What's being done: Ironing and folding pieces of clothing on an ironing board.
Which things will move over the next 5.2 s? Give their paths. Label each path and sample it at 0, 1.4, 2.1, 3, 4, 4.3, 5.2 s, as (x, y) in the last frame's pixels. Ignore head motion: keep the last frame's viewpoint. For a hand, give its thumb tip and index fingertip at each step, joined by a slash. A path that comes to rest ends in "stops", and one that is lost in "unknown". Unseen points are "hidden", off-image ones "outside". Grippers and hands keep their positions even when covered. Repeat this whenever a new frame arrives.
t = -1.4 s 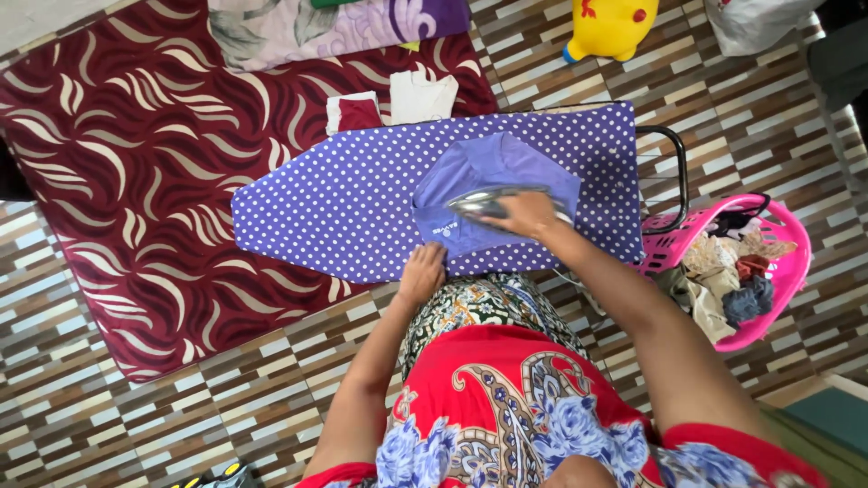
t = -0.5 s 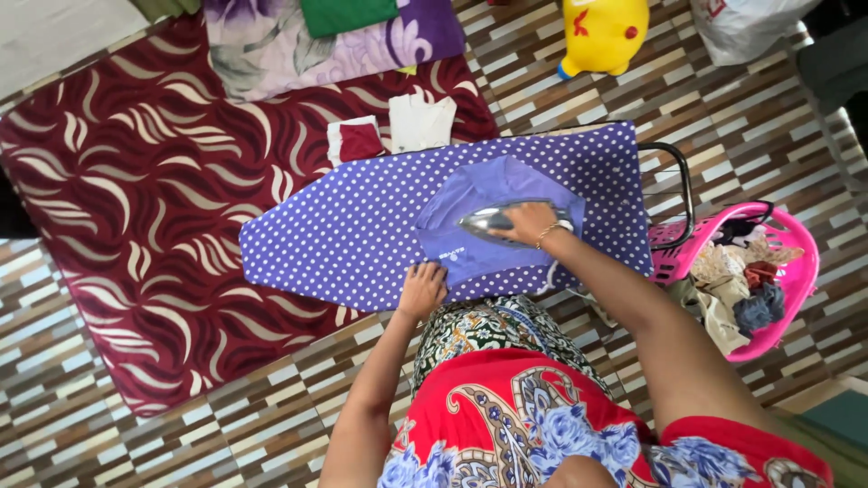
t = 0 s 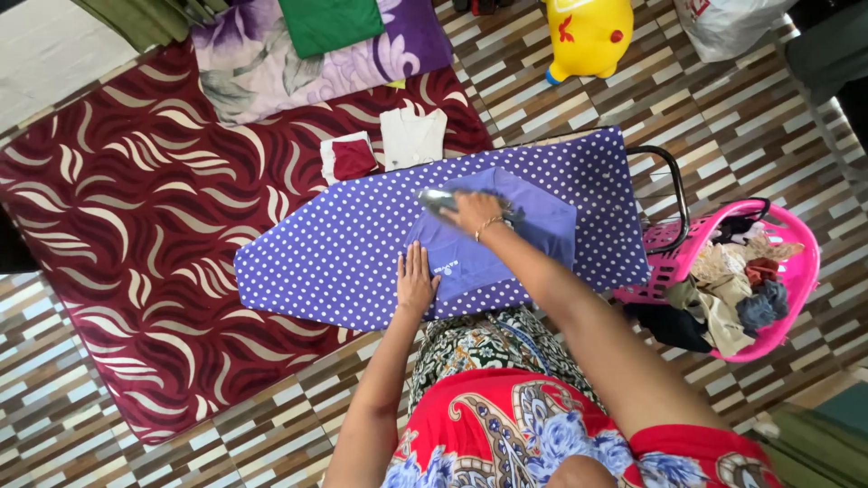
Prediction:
gray clothes iron: (468, 207) (498, 195) (508, 189) (553, 230) (522, 246) (517, 249) (473, 240)
left hand: (442, 274)/(422, 243) (440, 271)/(422, 239) (441, 272)/(424, 240) (439, 272)/(421, 239) (454, 289)/(422, 241) (441, 283)/(426, 243) (441, 294)/(420, 259)
right hand: (440, 212)/(460, 202) (489, 183)/(511, 180) (502, 172)/(524, 165) (547, 226)/(565, 218) (510, 264)/(523, 247) (502, 262)/(525, 256) (450, 248)/(465, 230)

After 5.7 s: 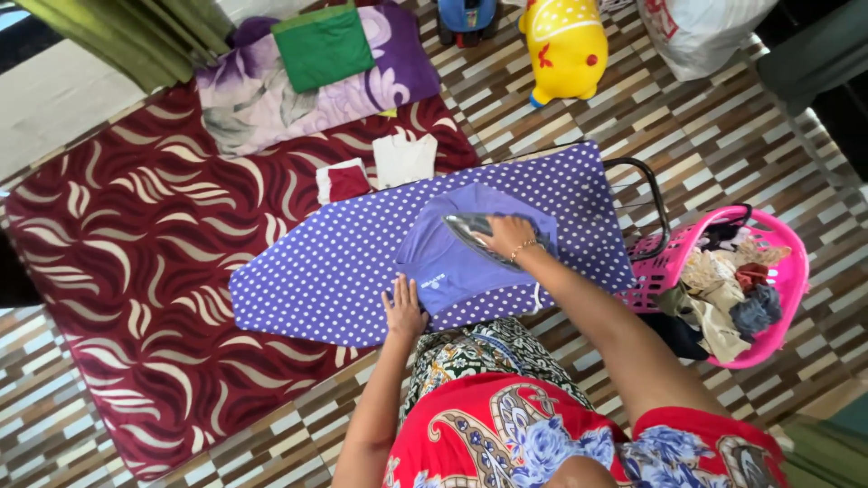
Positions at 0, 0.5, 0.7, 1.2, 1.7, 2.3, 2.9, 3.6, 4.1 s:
gray clothes iron: (488, 237) (547, 256) (620, 231) (651, 230) (653, 236) (653, 236) (653, 236) (645, 231) (660, 238)
lavender underwear: (468, 248) (468, 248) (468, 248) (495, 270) (549, 278) (525, 207) (490, 251) (492, 269) (492, 269)
left hand: (430, 311)/(410, 275) (422, 312)/(404, 277) (424, 307)/(412, 279) (546, 313)/(573, 297) (511, 265)/(511, 253) (427, 246)/(437, 226) (447, 314)/(446, 301) (467, 331)/(467, 305) (463, 318)/(456, 298)
right hand: (472, 233)/(487, 220) (538, 258)/(553, 250) (616, 222)/(640, 219) (640, 232)/(655, 209) (537, 302)/(536, 299) (595, 193)/(590, 181) (549, 286)/(541, 275) (632, 212)/(662, 197) (654, 219)/(666, 220)

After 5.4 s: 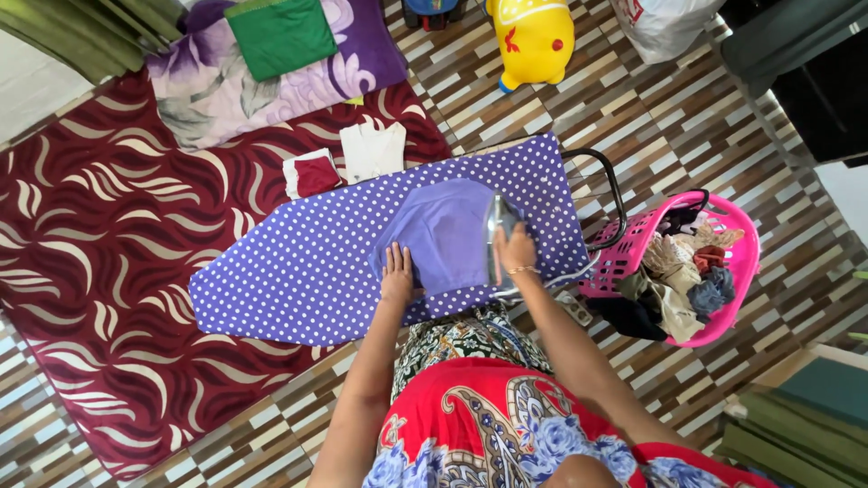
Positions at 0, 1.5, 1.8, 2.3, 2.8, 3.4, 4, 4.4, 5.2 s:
gray clothes iron: (502, 239) (426, 245) (445, 218) (438, 226) (514, 199) (506, 262) (581, 214) (609, 218) (618, 221)
lavender underwear: (446, 239) (446, 239) (446, 239) (446, 239) (446, 239) (446, 239) (446, 239) (446, 239) (509, 211)
left hand: (426, 294)/(404, 243) (400, 277)/(391, 276) (411, 282)/(390, 253) (410, 280)/(390, 251) (411, 279)/(392, 251) (412, 286)/(393, 254) (416, 283)/(397, 249) (525, 283)/(543, 270) (434, 185)/(428, 184)
right hand: (497, 227)/(507, 237) (417, 246)/(431, 228) (431, 213)/(448, 205) (420, 229)/(435, 213) (510, 193)/(532, 185) (489, 269)/(505, 256) (575, 201)/(592, 199) (596, 198)/(616, 186) (564, 216)/(562, 208)

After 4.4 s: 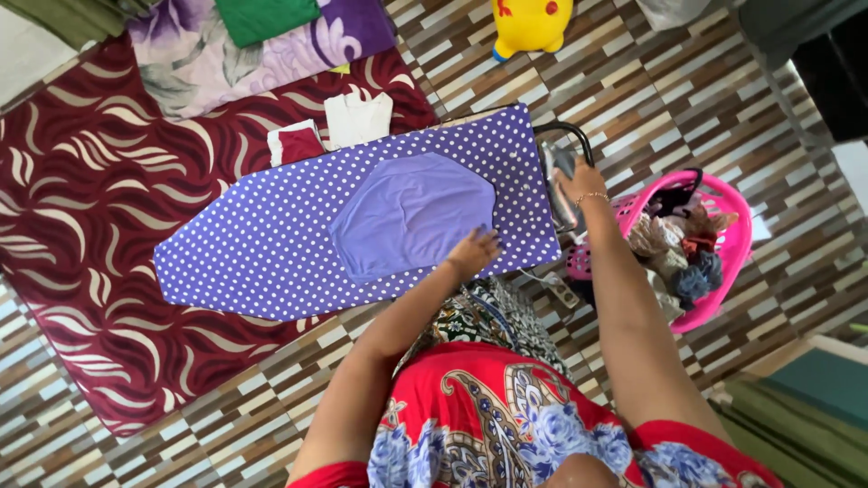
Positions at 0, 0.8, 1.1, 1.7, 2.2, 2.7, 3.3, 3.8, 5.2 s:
lavender underwear: (412, 217) (460, 180) (429, 144) (424, 230) (433, 213) (423, 226) (435, 215) (441, 211) (307, 172)
left hand: (482, 257)/(500, 244) (367, 149)/(361, 147) (333, 139)/(330, 129) (360, 273)/(363, 264) (376, 219)/(353, 197) (416, 231)/(398, 205) (439, 256)/(424, 227) (419, 224)/(418, 234) (227, 170)/(232, 167)
right hand: (556, 169)/(578, 157) (512, 185)/(514, 178) (522, 123)/(521, 119) (494, 238)/(496, 226) (468, 187)/(481, 163) (422, 234)/(422, 205) (491, 190)/(493, 181) (504, 220)/(484, 182) (285, 157)/(292, 143)

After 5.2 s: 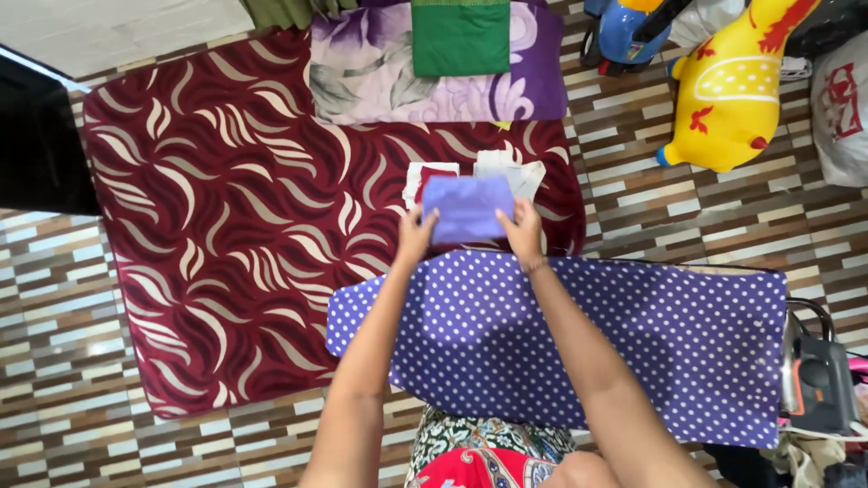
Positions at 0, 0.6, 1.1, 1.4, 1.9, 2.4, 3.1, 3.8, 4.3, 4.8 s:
lavender underwear: (468, 209) (424, 188) stops
beige shorts: outside outside outside outside outside outside outside (589, 408) (578, 402) (588, 410)
left hand: (438, 210)/(438, 206) (444, 240)/(428, 215) (533, 323)/(543, 293) (556, 347)/(564, 315) (615, 375)/(609, 331) (641, 378)/(629, 335) (636, 366)/(620, 322) (471, 354)/(486, 345) (503, 391)/(485, 386) (506, 392)/(491, 385)
right hand: (496, 211)/(506, 199) (520, 193)/(531, 177) outside outside (740, 463)/(734, 475) (724, 466)/(736, 460) outside (565, 442)/(564, 419) (606, 374)/(612, 384) (567, 384)/(578, 382)

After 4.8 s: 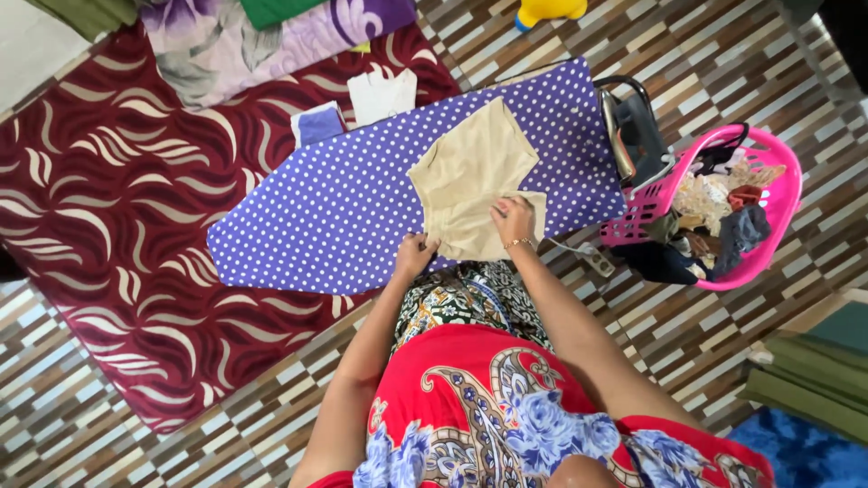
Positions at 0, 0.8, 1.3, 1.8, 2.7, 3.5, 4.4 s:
beige shorts: (476, 187) (474, 189) (459, 178) (430, 167) (417, 165) (436, 157) (438, 169)
left hand: (440, 239)/(429, 242) (430, 223)/(424, 223) (430, 209)/(413, 215) (399, 194)/(397, 194) (420, 221)/(419, 238) (441, 208)/(436, 222) (453, 224)/(428, 227)
right hand: (489, 208)/(496, 202) (622, 272)/(640, 260) (516, 193)/(526, 206) (497, 167)/(497, 169) (447, 238)/(443, 236) (448, 195)/(445, 178) (456, 236)/(461, 227)

